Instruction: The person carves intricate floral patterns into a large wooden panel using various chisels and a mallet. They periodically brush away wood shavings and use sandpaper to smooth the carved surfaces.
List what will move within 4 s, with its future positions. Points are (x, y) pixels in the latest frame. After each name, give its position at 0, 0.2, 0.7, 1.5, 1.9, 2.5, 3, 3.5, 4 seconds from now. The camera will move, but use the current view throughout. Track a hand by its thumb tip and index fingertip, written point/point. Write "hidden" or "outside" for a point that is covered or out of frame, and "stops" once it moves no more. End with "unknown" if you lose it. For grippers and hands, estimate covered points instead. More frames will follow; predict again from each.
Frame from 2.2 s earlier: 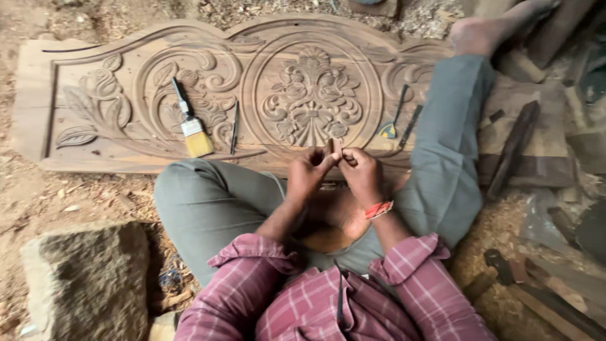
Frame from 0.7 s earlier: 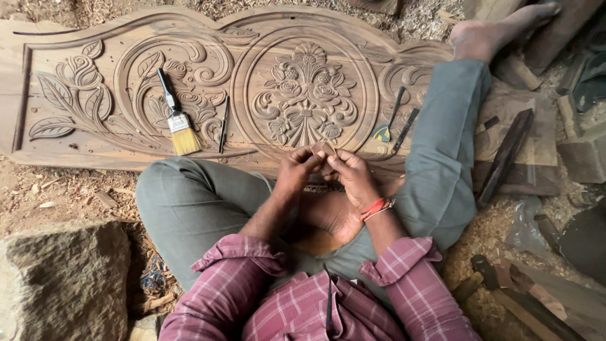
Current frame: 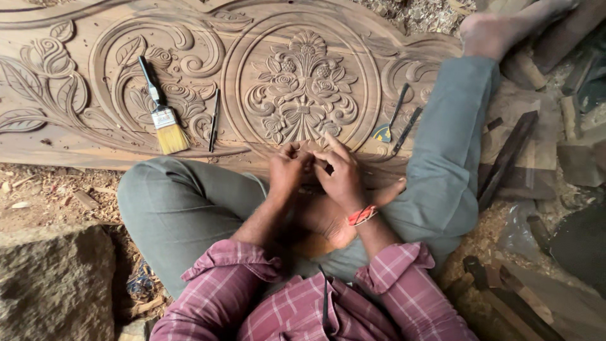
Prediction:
small folded piece of sandpaper: (315, 150) (312, 151) (317, 147) (365, 107) (336, 36) (348, 46) (308, 20) (267, 35) (273, 34)
left hand: (309, 153)/(308, 148) (308, 150)/(307, 150) (308, 145)/(314, 150) (317, 143)/(318, 136) (324, 144)/(328, 136) (327, 148)/(332, 138) stops
right hand: (317, 164)/(316, 151) (318, 163)/(317, 155) (318, 157)/(322, 130) (362, 112)/(366, 110) (337, 37)/(341, 40) (351, 47)/(350, 45) (318, 16)/(313, 13) (282, 30)/(278, 31) (292, 32)/(285, 30)

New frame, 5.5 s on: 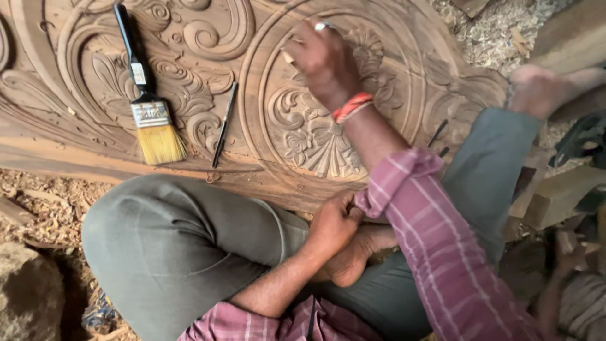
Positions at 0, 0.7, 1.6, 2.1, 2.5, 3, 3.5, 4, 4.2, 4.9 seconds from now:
small folded piece of sandpaper: (288, 57) (307, 50) (367, 156) (384, 263) (372, 267) (360, 264) (381, 306) (343, 213) (302, 121) (308, 79)
left hand: (360, 208)/(364, 197) (359, 206)/(361, 197) (355, 200)/(356, 190) (398, 271)/(401, 254) (372, 272)/(371, 254) (361, 269)/(356, 247) (396, 327)/(394, 275) (355, 225)/(348, 206) (312, 134)/(295, 133) (312, 79)/(302, 84)
right hand: (312, 47)/(307, 48) (317, 40)/(310, 39) (378, 153)/(376, 147) (376, 256)/(372, 260) (372, 285)/(364, 267) (360, 274)/(357, 257) (382, 308)/(372, 306) (361, 235)/(355, 226) (376, 211)/(367, 210) (365, 210)/(357, 203)

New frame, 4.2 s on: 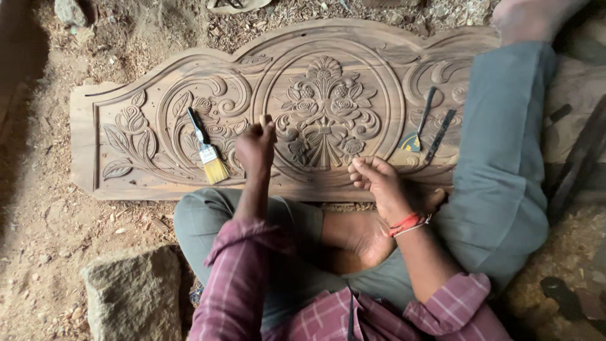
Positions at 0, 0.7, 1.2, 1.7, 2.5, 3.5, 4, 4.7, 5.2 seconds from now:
small folded piece of sandpaper: (264, 120) (274, 99) (276, 99) (274, 98) (283, 136) (278, 82) (276, 77) (319, 138) (352, 186)
left hand: (271, 124)/(269, 130) (275, 98)/(273, 104) (282, 98)/(280, 101) (277, 99)/(274, 104) (285, 135)/(281, 141) (289, 87)/(279, 89) (281, 79)/(277, 81) (293, 160)/(281, 165) (346, 206)/(351, 182)
right hand: (360, 163)/(356, 167) (346, 165)/(344, 164) (346, 167)/(343, 165) (343, 173)/(342, 169) (344, 181)/(344, 177) (342, 179)/(344, 171) (342, 180)/(345, 173) (341, 184)/(343, 177) (352, 190)/(354, 183)

